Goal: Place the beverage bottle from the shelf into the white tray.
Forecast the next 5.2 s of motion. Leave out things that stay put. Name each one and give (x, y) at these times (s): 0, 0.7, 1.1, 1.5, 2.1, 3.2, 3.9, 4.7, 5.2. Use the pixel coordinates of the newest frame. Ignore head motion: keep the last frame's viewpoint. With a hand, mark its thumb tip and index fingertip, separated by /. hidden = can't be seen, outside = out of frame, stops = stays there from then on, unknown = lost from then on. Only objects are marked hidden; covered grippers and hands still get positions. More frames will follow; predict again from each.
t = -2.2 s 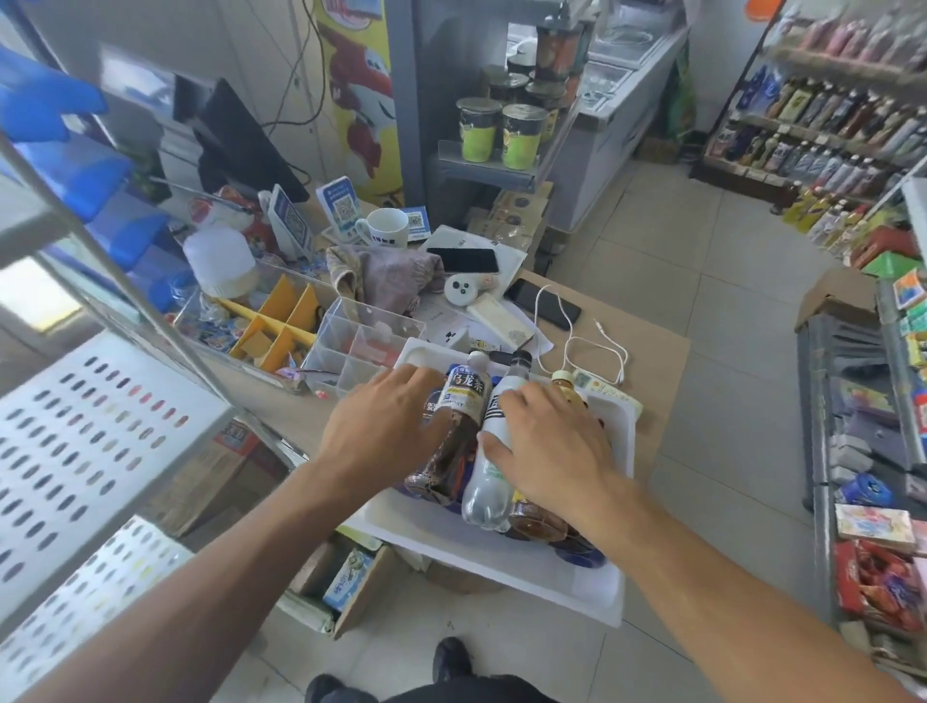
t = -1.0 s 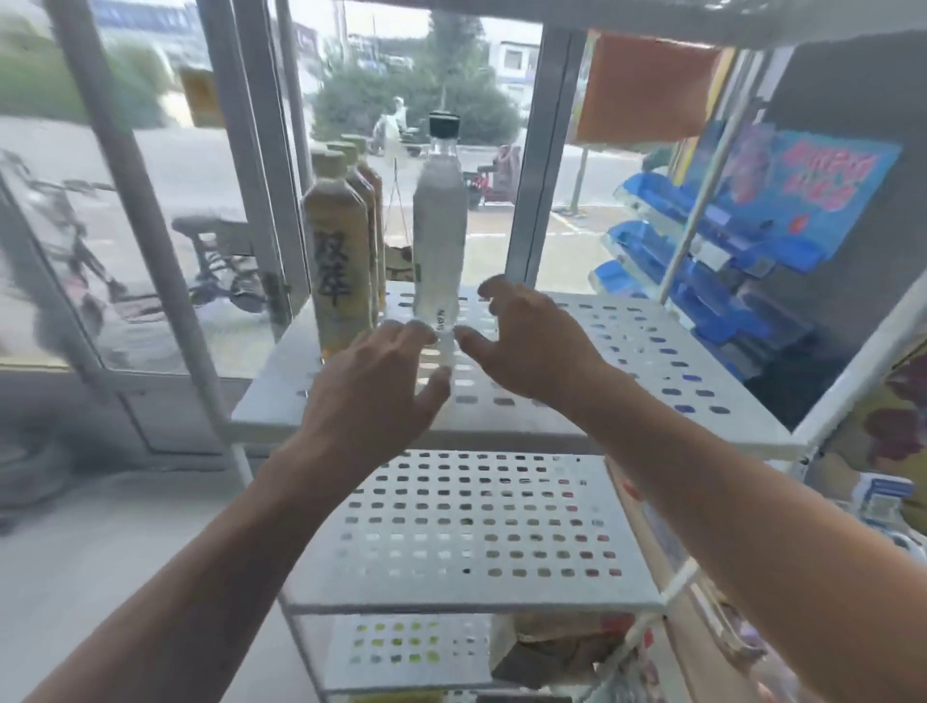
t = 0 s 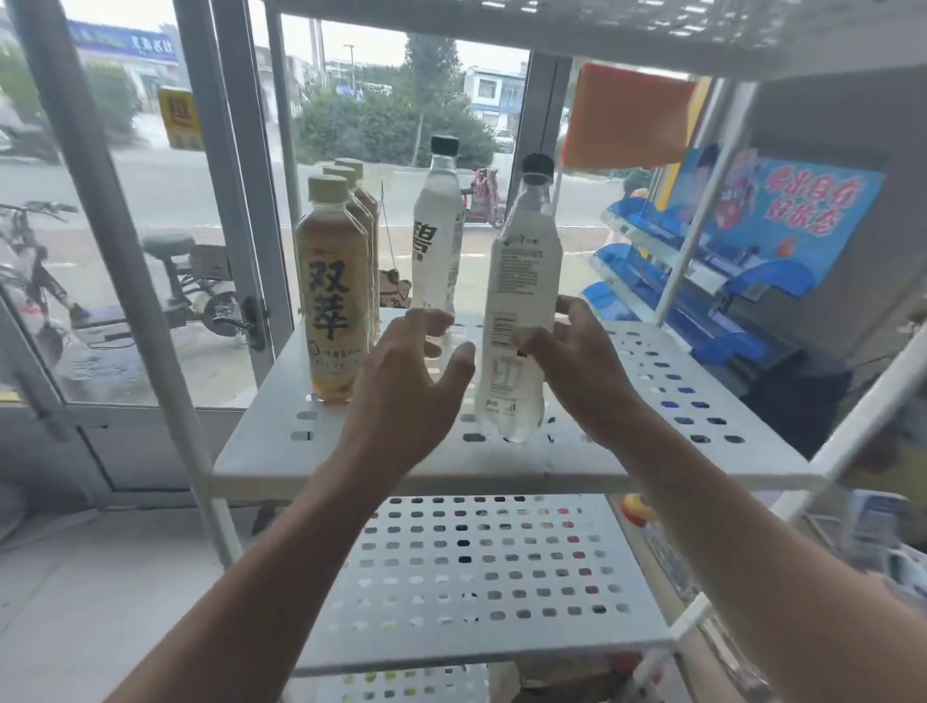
clear Sprite bottle with black cap: (520, 304) outside outside outside outside outside outside stops
left hand: (471, 339)/(453, 311) outside outside outside outside outside (850, 634)/(808, 579) (458, 373)/(443, 343) (447, 351)/(433, 325)
right hand: (510, 334)/(527, 303) outside outside outside outside outside (888, 667)/(882, 625) (470, 332)/(485, 282) (408, 260)/(453, 233)

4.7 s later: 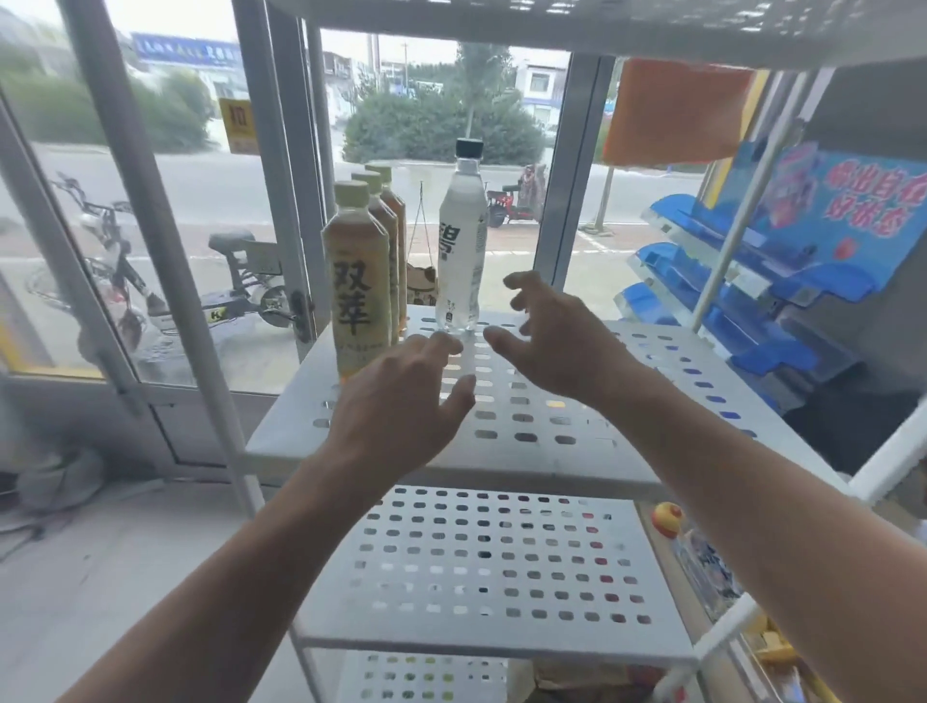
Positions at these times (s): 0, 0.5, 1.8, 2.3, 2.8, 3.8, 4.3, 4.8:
clear Sprite bottle with black cap: (461, 239) (461, 237) outside outside outside outside outside outside
left hand: (469, 371)/(458, 341) (463, 349)/(452, 324) outside outside outside outside outside (878, 691)/(852, 630)
right hand: (485, 332)/(504, 284) (435, 261)/(481, 234) outside outside outside outside outside outside

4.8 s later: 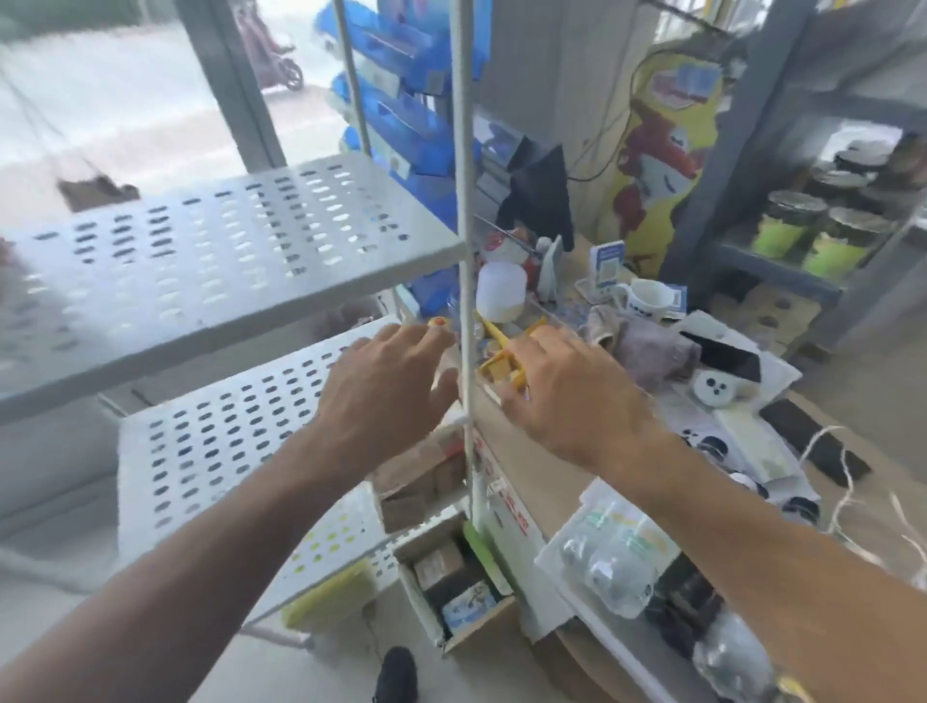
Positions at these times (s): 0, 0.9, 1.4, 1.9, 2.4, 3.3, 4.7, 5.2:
yellow-label tea bottle: hidden outside outside (2, 244) (518, 367) (765, 582) (753, 598) (753, 598)
left hand: (453, 367)/(446, 337) outside outside outside/(18, 190) (544, 341)/(532, 319) (738, 515)/(723, 490) (588, 383)/(568, 357) (201, 307)/(185, 270)
right hand: (494, 380)/(512, 350) outside outside outside/(22, 185) (464, 406)/(545, 334) (729, 557)/(787, 589) (621, 399)/(633, 369) (248, 318)/(263, 276)

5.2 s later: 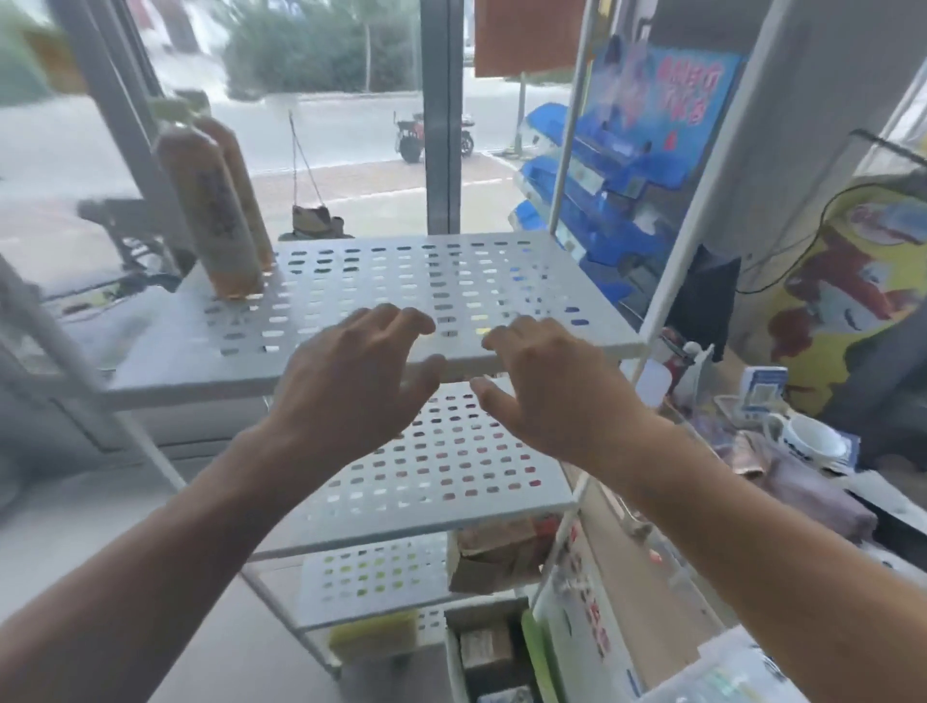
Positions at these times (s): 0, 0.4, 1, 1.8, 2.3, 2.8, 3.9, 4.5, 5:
yellow-label tea bottle: (207, 200) (207, 200) (211, 198) (282, 226) (573, 353) outside outside outside outside
left hand: (439, 354)/(430, 319) (229, 295)/(218, 277) (205, 271)/(190, 263) (289, 291)/(247, 235) (585, 409)/(586, 371) outside outside outside outside
right hand: (469, 371)/(483, 337) (238, 293)/(248, 252) (158, 179)/(186, 105) (222, 183)/(274, 134) (559, 364)/(595, 311) (905, 683)/outside outside outside outside

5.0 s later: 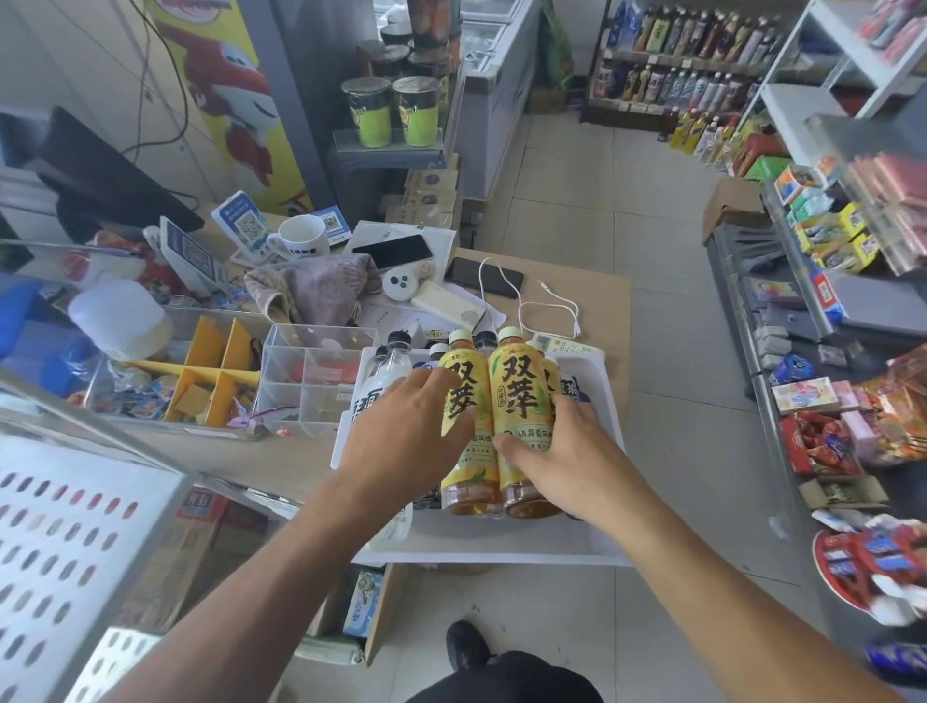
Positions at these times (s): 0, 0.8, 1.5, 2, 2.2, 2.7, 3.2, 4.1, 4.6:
yellow-label tea bottle: hidden hidden hidden hidden hidden hidden outside (411, 413) (411, 418)
left hand: (473, 401)/(457, 373) (58, 429)/(39, 403) unknown
right hand: (494, 430)/(536, 402) (51, 419)/(100, 345) unknown

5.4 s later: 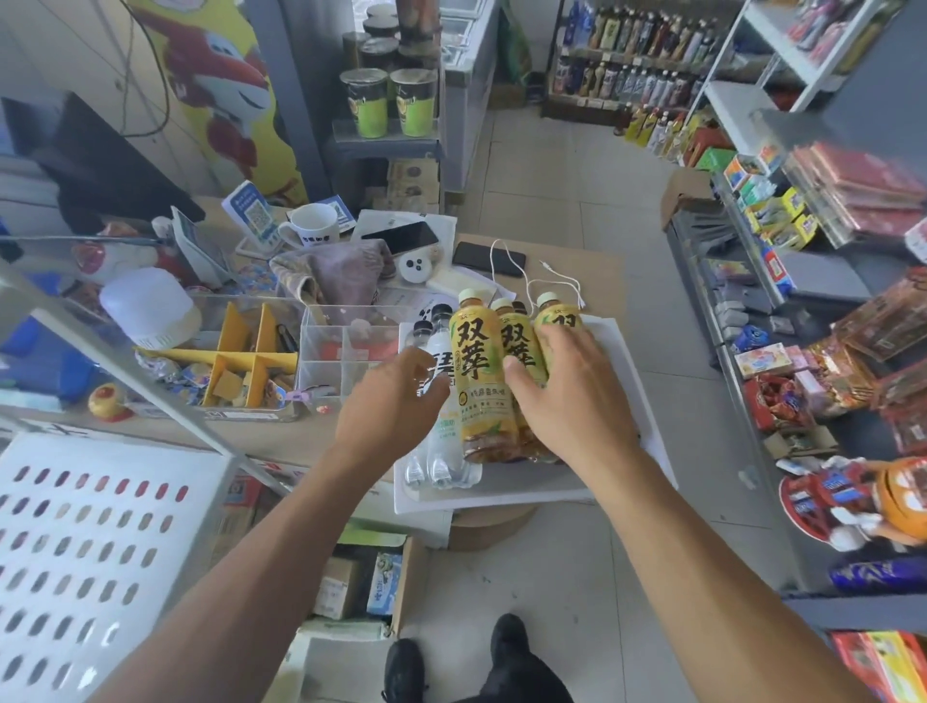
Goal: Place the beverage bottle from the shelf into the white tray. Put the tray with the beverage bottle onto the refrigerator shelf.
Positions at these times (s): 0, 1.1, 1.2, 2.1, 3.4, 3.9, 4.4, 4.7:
clear Sprite bottle with black cap: (419, 413) (419, 413) (414, 401) (424, 405) (718, 292) (777, 206) (742, 112) (717, 76)
clear Sprite bottle with black cap: (443, 399) (443, 399) (443, 391) (455, 390) (781, 278) (835, 186) (782, 89) (750, 53)
yellow-label tea bottle: (521, 374) (521, 374) (523, 374) (536, 380) (839, 284) (881, 197) (816, 98) (778, 58)
yellow-label tea bottle: (568, 370) (568, 370) (575, 368) (588, 378) (894, 290) (926, 203) (851, 101) (808, 60)
yellow-label tea bottle: (481, 377) (481, 377) (479, 374) (490, 381) (809, 268) (857, 179) (796, 83) (761, 45)
white plastic tray: (529, 416) (529, 416) (525, 406) (535, 414) (814, 326) (859, 240) (806, 134) (770, 89)
left hand: (444, 370)/(430, 357) (394, 388)/(408, 410) (394, 387)/(410, 416) (404, 383)/(405, 425) (689, 268)/(683, 302) (749, 190)/(728, 229) (719, 104)/(701, 138) (699, 64)/(684, 94)
right hand: (511, 351)/(536, 320) (640, 371)/(628, 404) (640, 369)/(628, 403) (648, 379)/(649, 411) outside/(906, 341) outside (890, 119)/(876, 152) (836, 81)/(826, 109)

